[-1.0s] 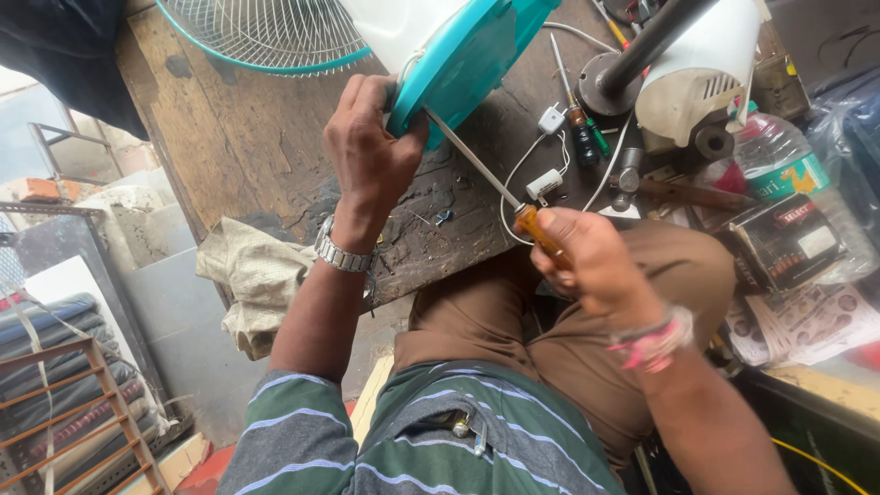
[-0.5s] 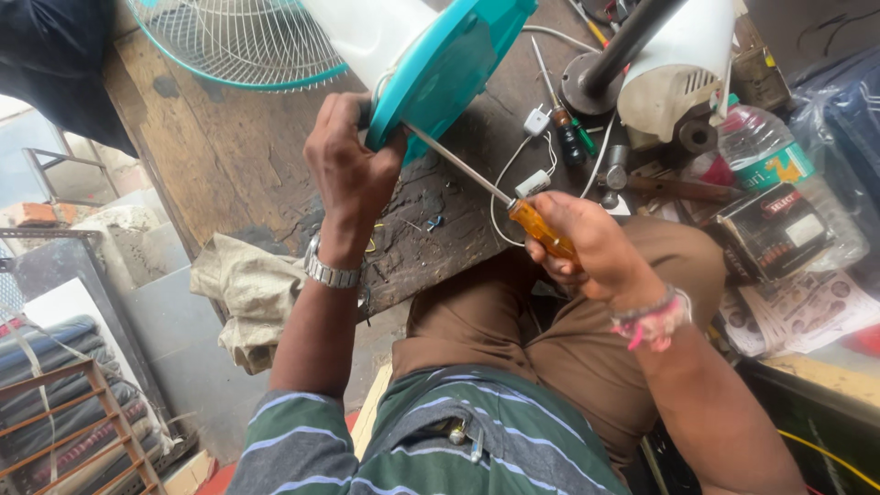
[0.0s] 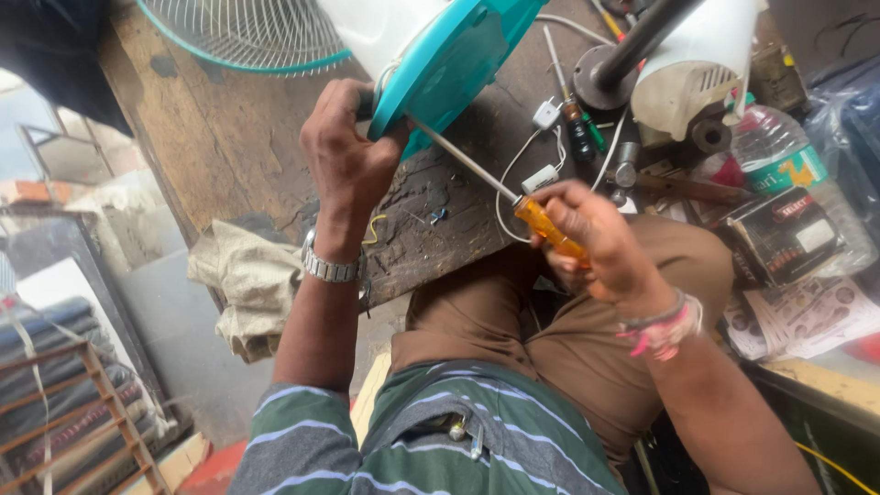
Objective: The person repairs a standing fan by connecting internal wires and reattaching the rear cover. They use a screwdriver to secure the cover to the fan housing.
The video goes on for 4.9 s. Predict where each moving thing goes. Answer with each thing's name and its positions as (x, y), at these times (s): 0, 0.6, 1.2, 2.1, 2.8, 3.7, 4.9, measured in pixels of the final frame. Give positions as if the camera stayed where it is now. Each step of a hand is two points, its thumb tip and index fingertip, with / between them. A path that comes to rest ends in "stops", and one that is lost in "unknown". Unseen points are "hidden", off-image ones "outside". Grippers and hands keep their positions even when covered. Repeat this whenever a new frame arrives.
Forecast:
orange-handled screwdriver: (506, 194) (501, 189) (489, 202) (482, 205) (543, 239) (586, 192) (564, 140)
teal and white table fan: (419, 41) (419, 39) (415, 46) (405, 46) (387, 53) stops
left hand: (410, 108)/(383, 103) (409, 109)/(377, 102) (404, 122)/(373, 122) (390, 118)/(360, 105) (430, 227)/(429, 225) (497, 89)/(506, 87) (502, 67)/(513, 56)
right hand: (539, 216)/(551, 197) (527, 227)/(544, 199) (518, 233)/(524, 211) (517, 251)/(512, 225) (557, 284)/(567, 257) (597, 234)/(616, 204) (578, 178)/(581, 159)

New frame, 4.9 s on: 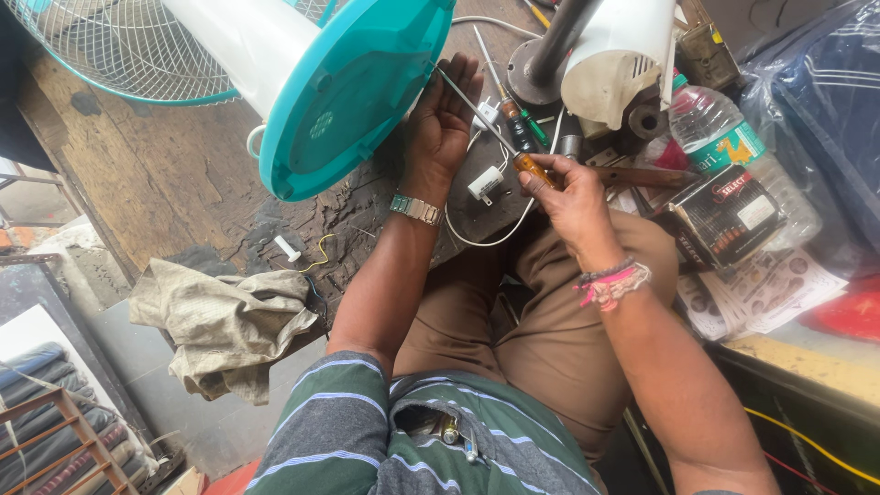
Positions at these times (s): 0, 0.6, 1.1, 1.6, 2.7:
orange-handled screwdriver: (503, 142) (504, 142) (496, 135) (500, 125) (502, 119)
left hand: (434, 77)/(444, 65) (432, 76)/(443, 65) (430, 75)/(440, 63) (455, 72)/(454, 75) (349, 28)/(340, 14)
right hand: (521, 178)/(524, 159) (523, 175)/(525, 155) (514, 164)/(513, 150) (535, 159)/(545, 146) (511, 131)/(518, 138)

